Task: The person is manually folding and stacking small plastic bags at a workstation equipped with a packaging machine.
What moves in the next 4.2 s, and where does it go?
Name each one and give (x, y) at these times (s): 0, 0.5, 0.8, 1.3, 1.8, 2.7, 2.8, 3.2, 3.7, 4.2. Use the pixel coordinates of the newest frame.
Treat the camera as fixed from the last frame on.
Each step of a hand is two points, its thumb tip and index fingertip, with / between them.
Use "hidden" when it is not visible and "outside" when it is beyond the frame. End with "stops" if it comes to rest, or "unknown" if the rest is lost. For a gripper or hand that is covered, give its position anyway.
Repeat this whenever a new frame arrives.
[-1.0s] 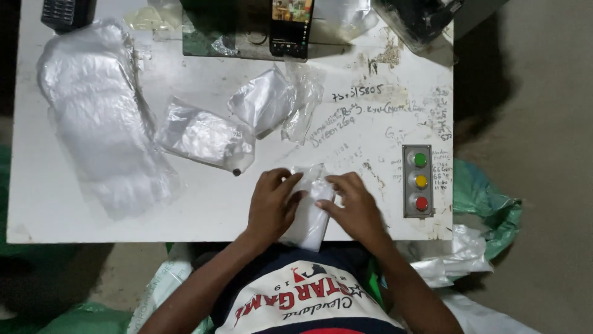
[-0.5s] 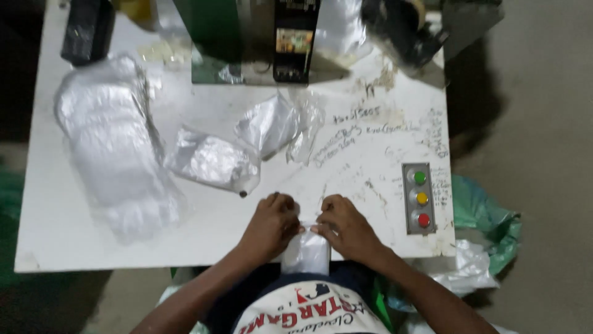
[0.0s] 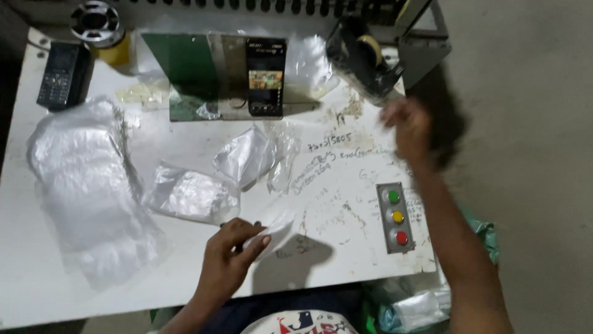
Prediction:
folded bundle of plastic bags: (271, 234) (273, 216) (280, 211) (294, 231) (320, 191) (326, 192) stops
folded bundle of plastic bags: (192, 193) (192, 193) (192, 193) (192, 193) (198, 210) (285, 272) (284, 277) (269, 265) (241, 227) (273, 213)
left hand: (267, 239)/(269, 228) (272, 236)/(269, 226) (292, 230)/(292, 222) (290, 224)/(294, 223) (221, 224)/(226, 221) (268, 255)/(265, 242) (272, 256)/(268, 252) (260, 248)/(256, 253) (242, 240)/(238, 232) (283, 229)/(285, 230)
right hand: (393, 107)/(390, 114) (402, 51)/(412, 67) (386, 132)/(380, 130) (296, 223)/(306, 194) (306, 223)/(313, 192) (283, 248)/(278, 235) (282, 256)/(285, 250) (322, 220)/(313, 217) (384, 56)/(383, 58) (334, 163)/(328, 175)

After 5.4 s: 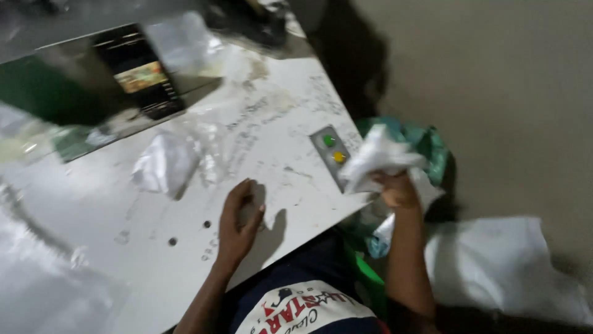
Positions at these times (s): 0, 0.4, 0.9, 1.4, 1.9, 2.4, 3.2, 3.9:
folded bundle of plastic bags: (382, 161) (414, 184) hidden hidden hidden hidden hidden hidden
folded bundle of plastic bags: (375, 156) (410, 180) hidden hidden hidden hidden hidden hidden
small stack of translucent plastic bags: outside outside outside outside outside (183, 271) (223, 230) (214, 218)
small stack of translucent plastic bags: (185, 45) (185, 45) (185, 45) (177, 30) (224, 95) (251, 112) stops
crinkled clear plastic wrapper: (213, 153) (213, 153) (213, 153) (213, 153) (213, 153) (217, 174) (241, 200) (264, 234)
left hand: (265, 204)/(249, 179) (194, 207)/(182, 194) outside/(5, 165) outside outside (163, 282)/(153, 260) (233, 222)/(222, 223) (206, 224)/(205, 259)
right hand: (373, 181)/(382, 160) (399, 192)/(420, 191) (248, 85)/(260, 79) (177, 35)/(193, 23) (245, 121)/(233, 102) (224, 200)/(210, 197) (221, 229)/(226, 215) (247, 215)/(259, 161)

